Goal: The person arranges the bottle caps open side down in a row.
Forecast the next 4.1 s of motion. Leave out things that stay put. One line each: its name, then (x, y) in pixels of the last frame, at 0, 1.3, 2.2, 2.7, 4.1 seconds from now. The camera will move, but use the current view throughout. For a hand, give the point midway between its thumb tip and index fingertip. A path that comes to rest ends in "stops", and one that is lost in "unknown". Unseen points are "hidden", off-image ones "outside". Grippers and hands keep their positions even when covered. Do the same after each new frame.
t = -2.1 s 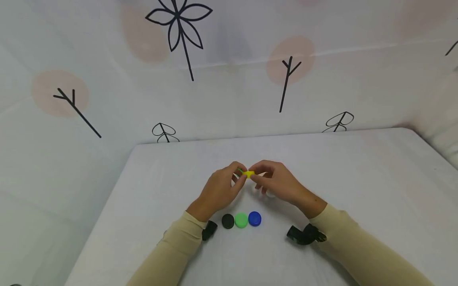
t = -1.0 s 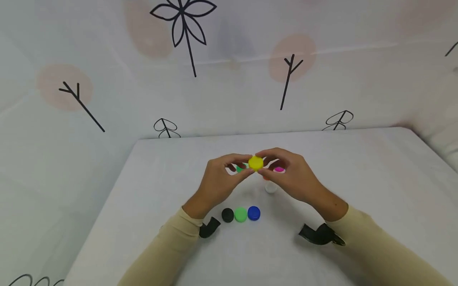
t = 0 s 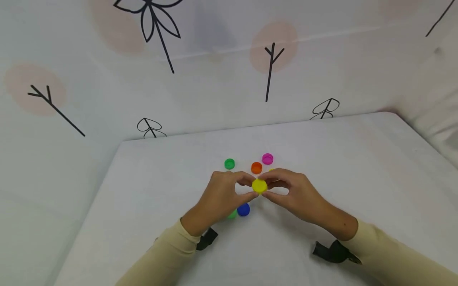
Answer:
yellow bottle cap: (259, 186) (256, 204) (257, 206) stops
left hand: (264, 190) (260, 208) (259, 208) (245, 185) (232, 166)
right hand: (268, 189) (264, 206) (263, 208) (263, 210) (236, 163)

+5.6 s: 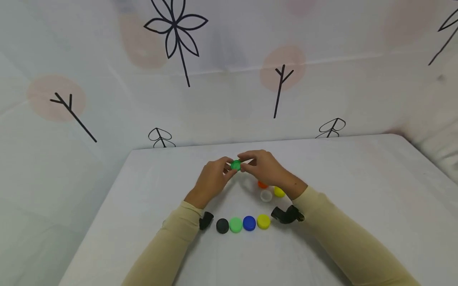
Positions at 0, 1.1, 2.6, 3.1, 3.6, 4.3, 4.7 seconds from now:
dark green bottle cap: (236, 165) (253, 185) (276, 198) (276, 206) (277, 211) (278, 218) (278, 218)
left hand: (242, 167) (259, 188) (283, 203) (283, 210) (281, 214) (281, 220) (282, 223)
right hand: (245, 162) (263, 181) (284, 202) (284, 210) (285, 215) (286, 221) (287, 220)

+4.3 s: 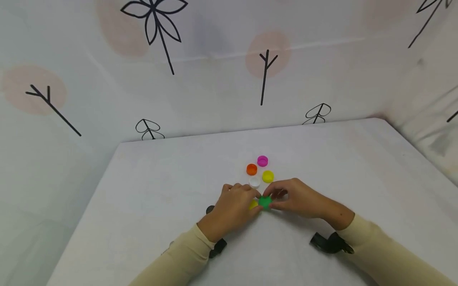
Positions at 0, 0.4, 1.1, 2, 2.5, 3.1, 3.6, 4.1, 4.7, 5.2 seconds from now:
white bottle cap with blue label: (255, 182) (255, 182) (255, 182) (254, 182) (254, 183) (254, 179) (254, 177) stops
left hand: (268, 205) (269, 208) (265, 196) (257, 187) (258, 187) (257, 180) (256, 178) (257, 174) (258, 178) (258, 178)
right hand: (273, 205) (273, 205) (273, 200) (263, 186) (262, 187) (261, 184) (261, 182) (260, 174) stops

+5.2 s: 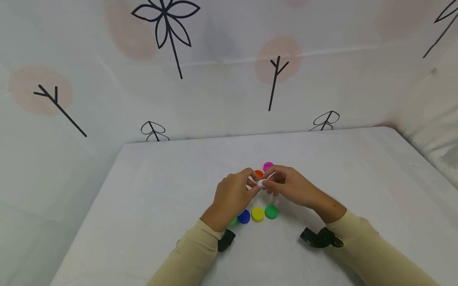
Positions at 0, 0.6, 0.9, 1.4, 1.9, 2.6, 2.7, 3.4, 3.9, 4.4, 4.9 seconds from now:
white bottle cap with blue label: (260, 184) (262, 180) (264, 177) (282, 179) (285, 194) (283, 203) (283, 205) (285, 209) stops
left hand: (266, 186) (267, 182) (270, 179) (286, 184) (291, 198) (288, 208) (288, 208) (289, 210) (289, 210) (290, 206) (280, 187)
right hand: (269, 184) (269, 182) (272, 179) (289, 182) (293, 198) (291, 208) (292, 208) (293, 211) (293, 212) (293, 210) (288, 185)

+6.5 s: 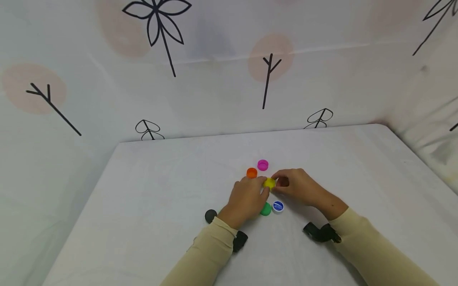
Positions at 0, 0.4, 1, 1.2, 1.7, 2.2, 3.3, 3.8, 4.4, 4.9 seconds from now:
yellow bottle cap: (270, 183) (270, 174) (271, 168) (270, 170) (271, 173) (273, 170) (284, 182) (289, 195) (291, 202) (292, 204)
left hand: (276, 185) (273, 174) (277, 168) (278, 170) (278, 173) (277, 172) (289, 185) (294, 197) (296, 205) (297, 208)
right hand: (279, 186) (279, 178) (279, 171) (279, 168) (281, 170) (283, 172) (291, 185) (299, 198) (300, 204) (301, 207)

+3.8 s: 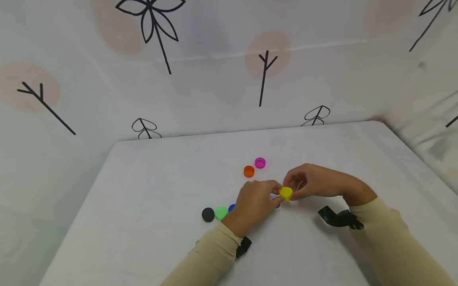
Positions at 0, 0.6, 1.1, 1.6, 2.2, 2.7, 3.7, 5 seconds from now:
yellow bottle cap: (286, 192) (287, 200) stops
left hand: (290, 195) (292, 203) (293, 206) (295, 206) (261, 177) (249, 172) (250, 175) (250, 164)
right hand: (295, 195) (296, 202) (297, 204) (297, 204) (286, 184) (263, 172) (256, 174) (252, 162)

